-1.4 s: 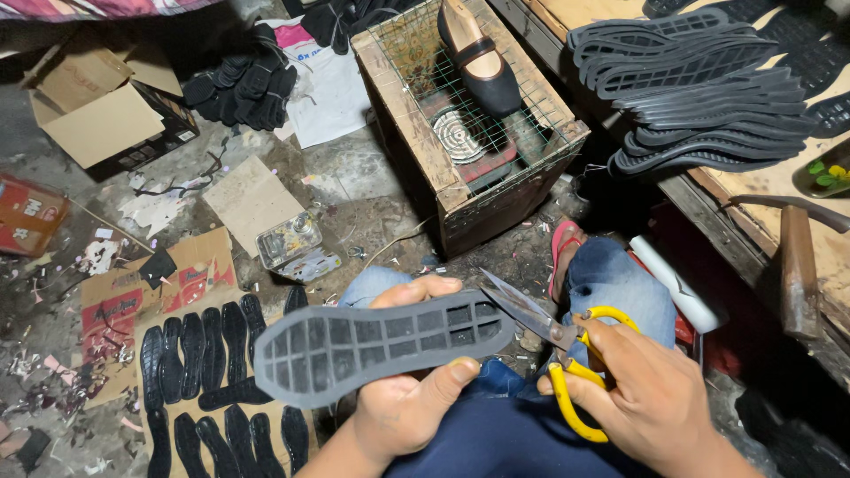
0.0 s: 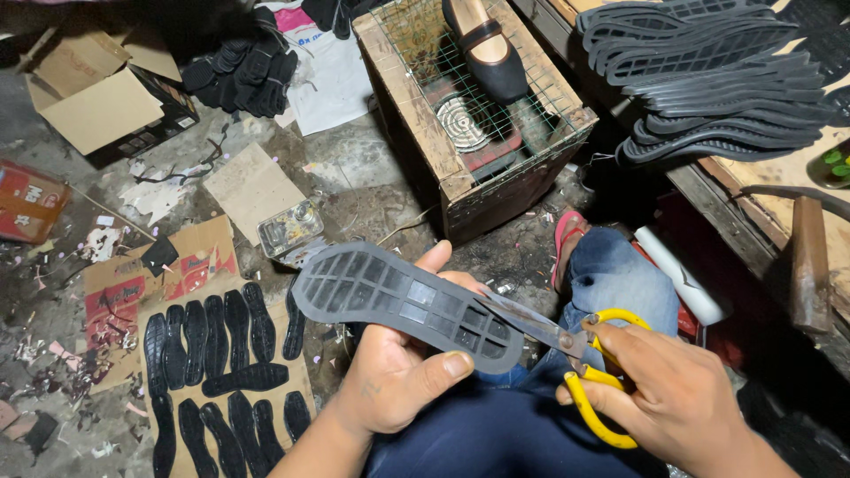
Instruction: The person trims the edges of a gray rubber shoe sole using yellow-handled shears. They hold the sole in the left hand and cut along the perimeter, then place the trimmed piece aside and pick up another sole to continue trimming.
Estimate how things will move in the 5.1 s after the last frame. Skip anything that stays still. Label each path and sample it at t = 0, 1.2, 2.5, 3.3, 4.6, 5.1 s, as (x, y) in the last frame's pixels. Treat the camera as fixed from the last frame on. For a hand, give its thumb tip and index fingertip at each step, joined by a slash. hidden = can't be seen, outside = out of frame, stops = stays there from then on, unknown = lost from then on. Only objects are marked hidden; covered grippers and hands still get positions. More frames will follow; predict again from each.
gray rubber shoe sole: (409, 304) (277, 343) (256, 363) outside outside outside
yellow-handled shears: (574, 348) (557, 414) (549, 409) (541, 425) (546, 404) (556, 400)
left hand: (465, 362)/(445, 251) (332, 382)/(339, 300) (232, 401)/(296, 319) (494, 436)/outside (504, 427)/(383, 476) (483, 453)/(387, 437)
right hand: (580, 386)/(593, 331) (545, 464)/(546, 403) (540, 456)/(534, 407) outside/(561, 402) (549, 450)/(563, 389) (565, 450)/(575, 377)

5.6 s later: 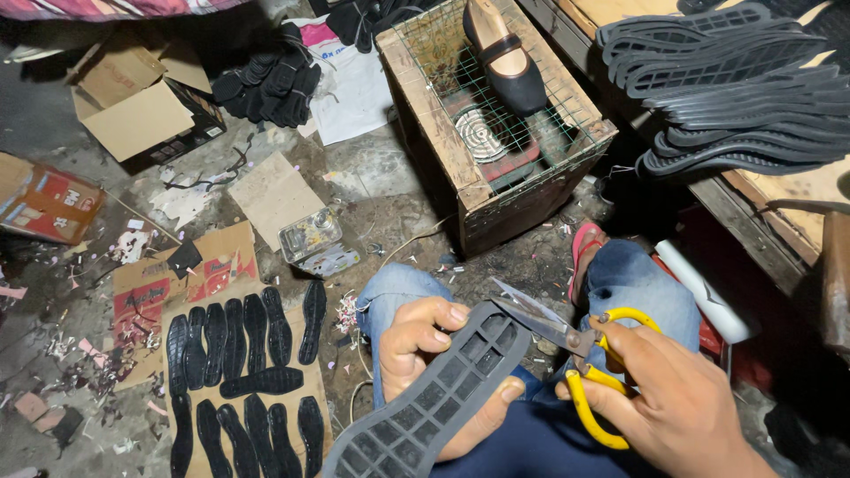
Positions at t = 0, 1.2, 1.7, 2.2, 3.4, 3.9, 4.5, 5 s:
gray rubber shoe sole: (432, 398) (443, 318) (424, 311) (421, 310) (439, 329) (447, 334) (437, 317) (450, 319)
yellow-handled shears: (579, 344) (612, 366) (600, 377) (593, 377) (588, 379) (583, 380) (608, 363) (578, 365)
left hand: (516, 382)/(445, 337) (473, 356)/(489, 305) (460, 351)/(476, 298) (453, 347)/(472, 297) (475, 369)/(488, 324) (480, 381)/(483, 337) (472, 354)/(484, 314) (472, 342)/(493, 309)
right hand: (581, 385)/(600, 323) (590, 431)/(611, 347) (597, 425)/(618, 364) (596, 426)/(613, 373) (586, 425)/(610, 373) (588, 419)/(603, 368) (587, 412)/(612, 345) (586, 406)/(602, 352)

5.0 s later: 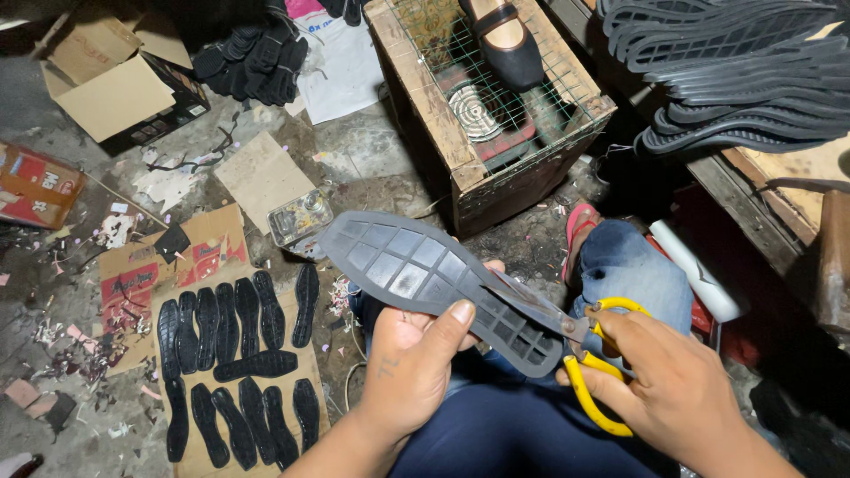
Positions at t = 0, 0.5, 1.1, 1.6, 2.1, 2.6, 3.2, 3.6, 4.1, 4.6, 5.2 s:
gray rubber shoe sole: (441, 283) (445, 283) (446, 282) (461, 282) (461, 281) (461, 275) (458, 273) (462, 275) (472, 287) (474, 285) (482, 283)
yellow-handled shears: (575, 332) (573, 330) (571, 329) (572, 319) (574, 319) (572, 309) (564, 313) (566, 314) (567, 309) (571, 310) (572, 301)
left hand: (464, 305)/(487, 272) (471, 309)/(490, 275) (472, 306)/(492, 272) (496, 310)/(504, 271) (496, 309)/(508, 271) (463, 284)/(484, 253) (464, 285)/(479, 250) (468, 288)/(484, 251) (492, 299)/(516, 264) (490, 296)/(511, 261) (472, 279)/(509, 259)
right hand: (583, 374)/(600, 318) (579, 373)/(594, 317) (573, 369)/(592, 321) (577, 358)/(596, 304) (581, 356)/(597, 310) (569, 353)/(591, 295) (566, 349)/(584, 307) (568, 350)/(586, 308) (571, 348)/(592, 296) (575, 348)/(593, 304) (570, 343)/(591, 289)

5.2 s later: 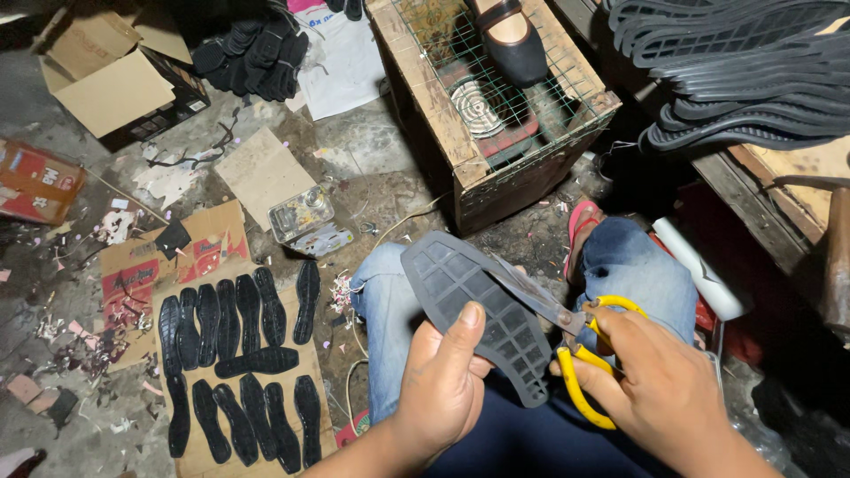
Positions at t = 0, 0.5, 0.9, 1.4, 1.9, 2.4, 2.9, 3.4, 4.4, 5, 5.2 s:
gray rubber shoe sole: (481, 309) (481, 309) (470, 296) (494, 308) (500, 304) (500, 291) (514, 297) (509, 298) (509, 309) (506, 318) (504, 319)
yellow-handled shears: (572, 324) (575, 325) (580, 322) (576, 310) (585, 309) (610, 305) (593, 296) (603, 302) (620, 291) (615, 293) (614, 295)
left hand: (471, 307)/(509, 284) (470, 306)/(512, 277) (440, 284)/(483, 258) (472, 296)/(508, 278) (475, 295)/(509, 274) (467, 274)/(508, 254) (490, 286)/(527, 272) (484, 278)/(515, 253) (498, 290)/(526, 270) (513, 306)/(516, 251) (510, 308)/(516, 253)
right hand: (570, 367)/(593, 313) (572, 366)/(595, 320) (573, 367)/(598, 306) (575, 353)/(598, 295) (589, 351)/(611, 303) (595, 353)/(626, 289) (591, 340)/(618, 287) (602, 345)/(620, 298) (608, 332)/(639, 283) (621, 343)/(650, 275) (621, 343)/(647, 281)

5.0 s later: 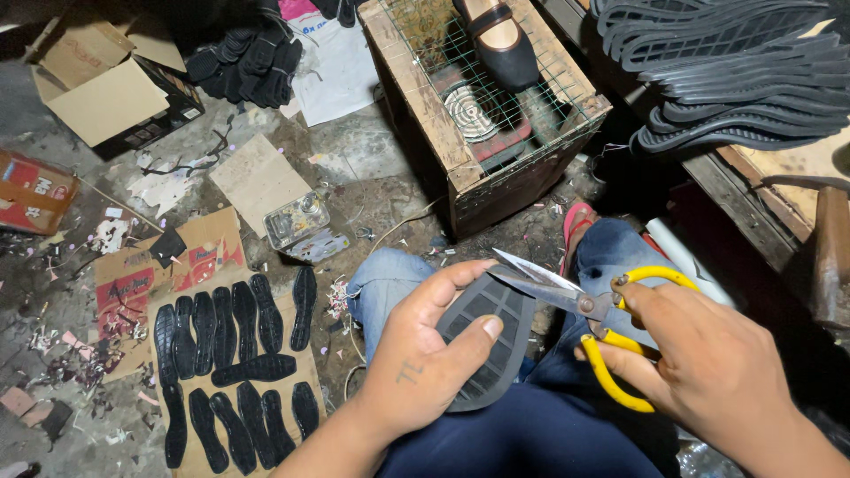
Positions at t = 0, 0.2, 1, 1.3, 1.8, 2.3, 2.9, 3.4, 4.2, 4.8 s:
gray rubber shoe sole: (489, 339) (487, 339) (529, 356) (539, 342) (404, 411) (406, 421) (410, 418) (402, 370) (393, 362) (397, 337)
yellow-handled shears: (594, 309) (593, 311) (619, 308) (649, 294) (570, 343) (565, 350) (571, 349) (586, 344) (576, 341) (577, 343)
left hand: (495, 327)/(498, 274) (493, 329)/(498, 275) (528, 373)/(512, 323) (573, 448)/(589, 385) (500, 417)/(413, 333) (517, 434)/(407, 342) (506, 425)/(410, 349) (457, 386)/(425, 300) (452, 376)/(431, 297) (441, 365)/(439, 285)
right hand: (601, 357)/(626, 292) (601, 357)/(624, 298) (572, 359)/(580, 322) (591, 351)/(584, 317) (546, 400)/(575, 325) (557, 395)/(586, 335) (571, 396)/(590, 349) (586, 389)/(606, 327) (576, 381)/(595, 326) (579, 381)/(596, 327)

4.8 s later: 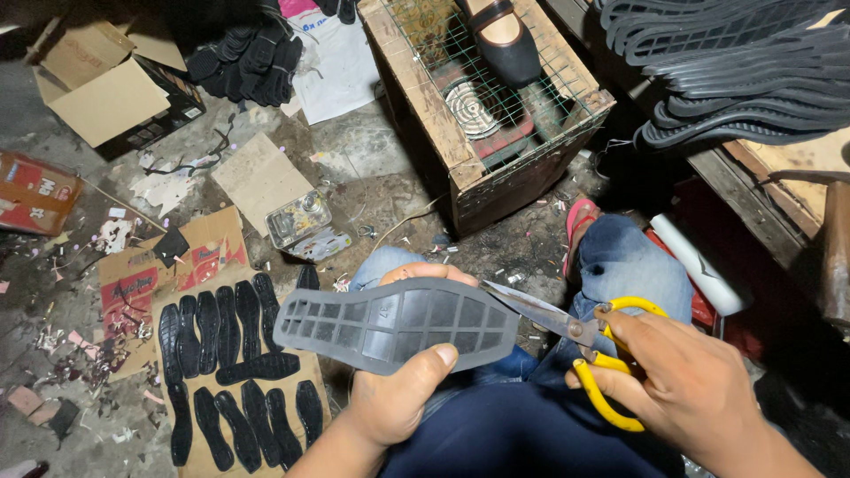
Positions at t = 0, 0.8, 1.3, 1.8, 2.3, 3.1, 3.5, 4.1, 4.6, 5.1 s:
gray rubber shoe sole: (396, 327) (403, 328) (411, 337) (395, 294) (401, 299) (428, 292) (425, 278) (426, 285) (424, 288) (412, 306)
yellow-handled shears: (584, 335) (589, 341) (606, 340) (567, 328) (564, 332) (589, 322) (567, 329) (567, 339) (575, 341) (589, 332)
left hand: (443, 355)/(440, 272) (455, 364)/(456, 278) (471, 377)/(473, 290) (440, 329)/(432, 259) (443, 327)/(419, 248) (428, 299)/(416, 246) (437, 296)/(416, 242) (435, 302)/(417, 246) (440, 311)/(420, 253) (429, 326)/(411, 258)
right hand: (587, 374)/(605, 318) (589, 384)/(608, 322) (598, 381)/(615, 332) (571, 370)/(594, 315) (568, 373)/(587, 320) (577, 371)/(602, 306) (574, 371)/(593, 316) (567, 381)/(591, 331) (578, 376)/(588, 334) (592, 375)/(615, 318)

